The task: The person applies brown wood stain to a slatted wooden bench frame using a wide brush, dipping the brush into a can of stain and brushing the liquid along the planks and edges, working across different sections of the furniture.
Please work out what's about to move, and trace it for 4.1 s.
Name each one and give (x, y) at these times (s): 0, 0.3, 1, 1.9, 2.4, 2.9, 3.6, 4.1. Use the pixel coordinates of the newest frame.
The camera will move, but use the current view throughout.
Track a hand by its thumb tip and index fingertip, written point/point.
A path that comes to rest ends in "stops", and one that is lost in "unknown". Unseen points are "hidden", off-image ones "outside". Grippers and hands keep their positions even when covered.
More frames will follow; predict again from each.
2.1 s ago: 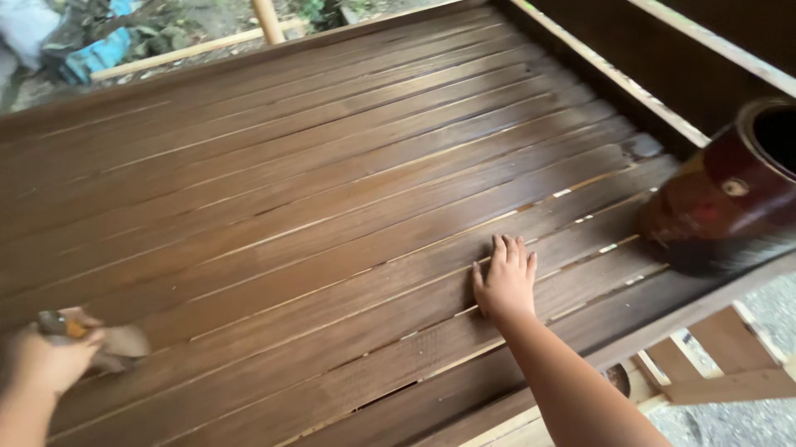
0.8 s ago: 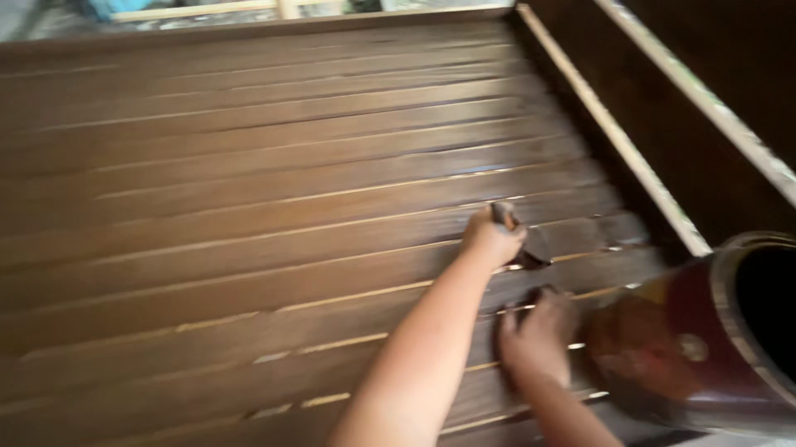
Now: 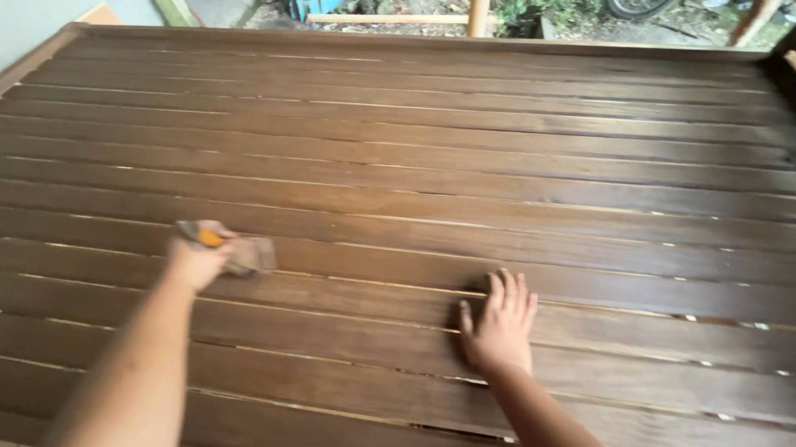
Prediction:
wide paintbrush with orange and black handle: (229, 246) (312, 263) (370, 248) (225, 244) (474, 260) outside outside outside
left hand: (237, 239)/(236, 231) (314, 259)/(319, 247) (375, 244)/(373, 241) (221, 238)/(226, 239) (497, 241)/(483, 260) outside outside (778, 222)/(791, 240)
right hand: (465, 305)/(498, 274) (481, 310)/(508, 279) (487, 293)/(507, 266) (480, 311)/(505, 286) (609, 354)/(645, 332) (756, 406)/outside (788, 410)/outside (695, 395)/(746, 374)

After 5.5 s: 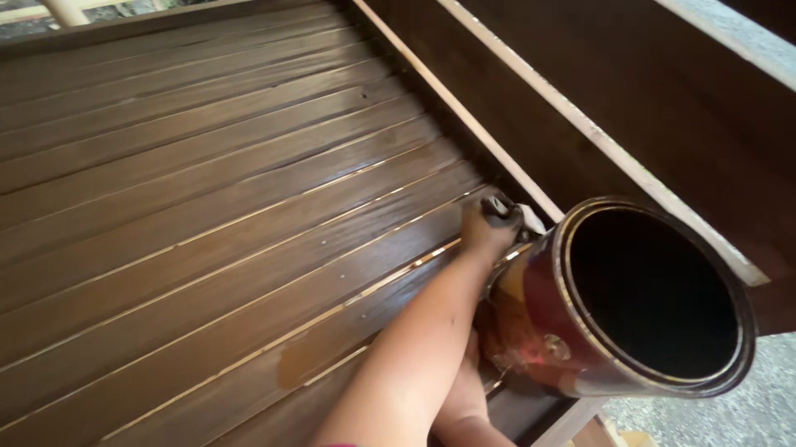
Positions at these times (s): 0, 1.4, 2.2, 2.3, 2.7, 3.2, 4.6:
wide paintbrush with orange and black handle: (507, 215) (358, 296) (351, 287) (274, 322) outside outside outside
left hand: (518, 209)/(506, 204) (369, 294)/(353, 275) (358, 284)/(353, 282) (287, 315)/(288, 313) outside outside outside
right hand: (412, 371)/(422, 338) (407, 340)/(452, 314) (410, 328)/(454, 303) (412, 322)/(446, 294) (301, 346)/(329, 305) (332, 332)/(362, 294) (284, 349)/(311, 309)

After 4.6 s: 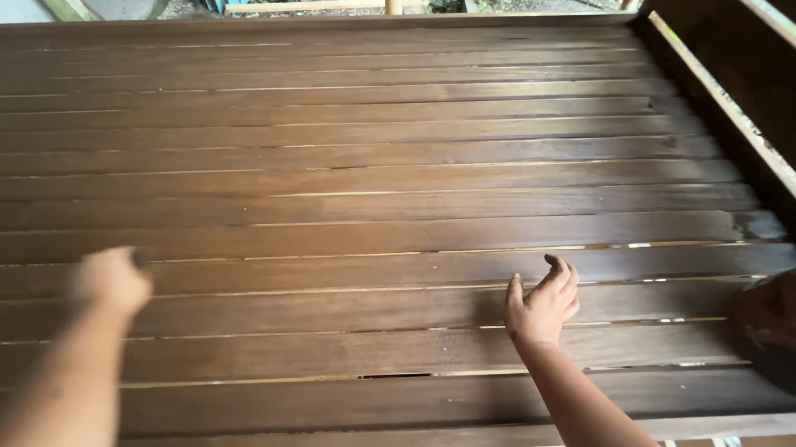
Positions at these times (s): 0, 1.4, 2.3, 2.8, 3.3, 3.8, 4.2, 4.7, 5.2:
wide paintbrush with orange and black handle: (132, 260) (274, 256) (451, 300) (183, 299) (136, 285) (212, 252) outside (259, 286) (74, 272)
left hand: (144, 267)/(139, 257) (284, 266)/(293, 255) (451, 310)/(471, 305) (186, 314)/(198, 308) (161, 278)/(175, 285) (223, 245)/(225, 235) outside (280, 294)/(274, 285) (89, 277)/(97, 273)
right hand: (515, 278)/(554, 256) (561, 279)/(600, 253) (550, 267)/(593, 241) (454, 255)/(492, 231) (401, 258)/(435, 231) (396, 253)/(428, 225) (403, 256)/(435, 228) (365, 262)/(390, 228) (265, 278)/(277, 237)

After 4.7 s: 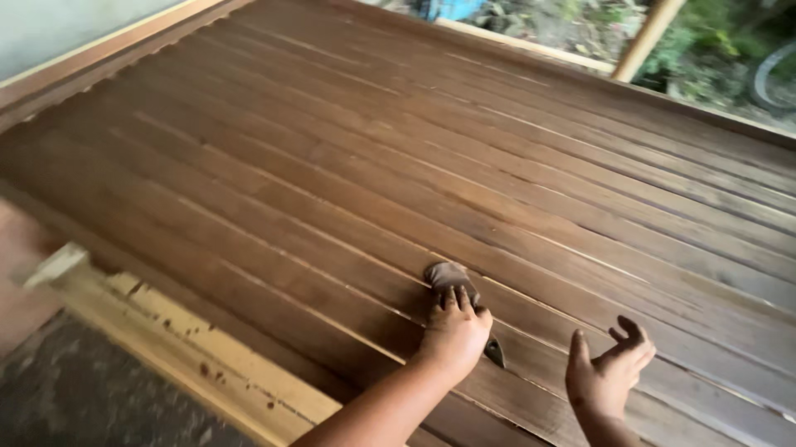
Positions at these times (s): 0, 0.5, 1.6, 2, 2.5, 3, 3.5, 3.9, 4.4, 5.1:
wide paintbrush with orange and black handle: (460, 304) (321, 216) (116, 124) (134, 136) (227, 175) (386, 246) (506, 307) (577, 294) outside hidden
left hand: (478, 322)/(475, 310) (329, 226)/(333, 224) (124, 131)/(127, 121) (138, 147)/(141, 131) (236, 180)/(240, 180) (392, 259)/(401, 251) (522, 320)/(543, 303) (597, 309)/(602, 303) outside unknown
right hand: (578, 336)/(627, 319) (487, 306)/(526, 279) (354, 241)/(375, 210) (345, 240)/(365, 210) (344, 244)/(370, 214) (436, 293)/(475, 255) (568, 343)/(627, 321) (624, 383)/(702, 379) outside outside

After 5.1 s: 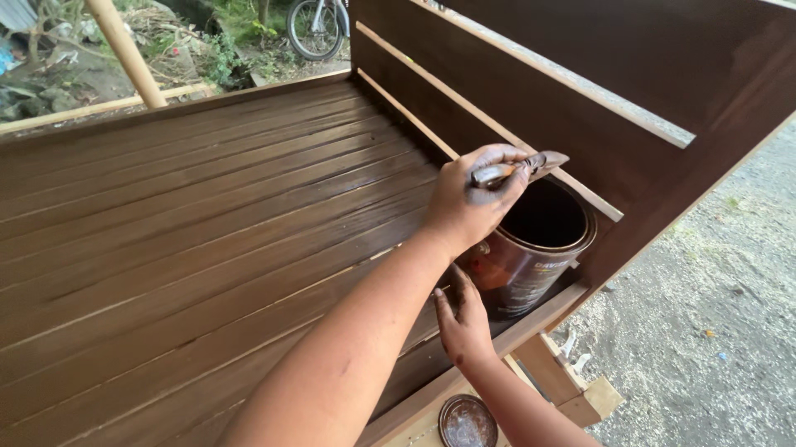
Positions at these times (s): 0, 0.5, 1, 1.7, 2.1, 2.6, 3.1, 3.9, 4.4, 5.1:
wide paintbrush with orange and black handle: (517, 169) (518, 180) (522, 196) (524, 192) (452, 203) (239, 260) (188, 390) (363, 302) (351, 310) (417, 287)
open dark red can of wood stain: (529, 248) (529, 248) (529, 248) (529, 248) (529, 248) (529, 248) (529, 248) (529, 248) (528, 247) (607, 227)
left hand: (525, 170)/(521, 157) (527, 180)/(523, 170) (534, 210)/(521, 200) (539, 206)/(527, 196) (430, 188)/(447, 190) (222, 264)/(223, 264) (184, 392)/(198, 377) (368, 297)/(369, 294) (357, 300)/(357, 299) (422, 279)/(418, 276)
right hand: (437, 291)/(454, 263) (454, 283)/(466, 261) (447, 293)/(455, 273) (448, 308)/(453, 291) (446, 308)/(455, 289) (411, 326)/(418, 303) (409, 332)/(425, 303) (506, 291)/(587, 286) (549, 252)/(531, 256) (628, 278)/(610, 268)

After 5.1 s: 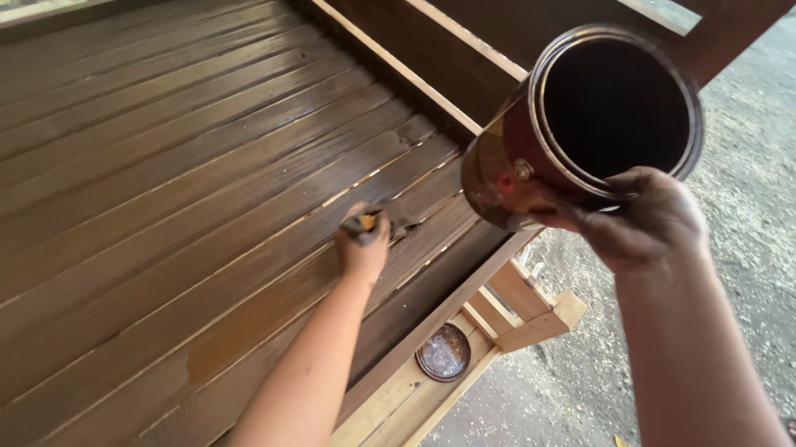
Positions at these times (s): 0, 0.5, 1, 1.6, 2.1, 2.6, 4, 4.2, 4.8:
wide paintbrush with orange and black handle: (377, 223) (443, 173) (455, 170) (313, 268) (288, 290) (372, 223) outside (194, 364) (20, 440)
open dark red can of wood stain: (578, 134) (575, 162) (589, 174) (524, 158) (494, 163) (485, 156) (431, 214) (431, 214) hidden
left hand: (381, 214)/(376, 211) (457, 166)/(451, 166) (464, 167)/(456, 166) (326, 264)/(319, 264) (300, 285)/(293, 280) (369, 214)/(358, 215) outside (227, 351)/(221, 336) (34, 423)/(11, 426)
right hand: (608, 188)/(582, 179) (609, 220)/(593, 210) (620, 230)/(583, 219) (546, 199)/(520, 191) (515, 194)/(496, 180) (520, 172)/(501, 176) (313, 246)/(314, 243) (339, 234)/(333, 233) (226, 250)/(221, 248)

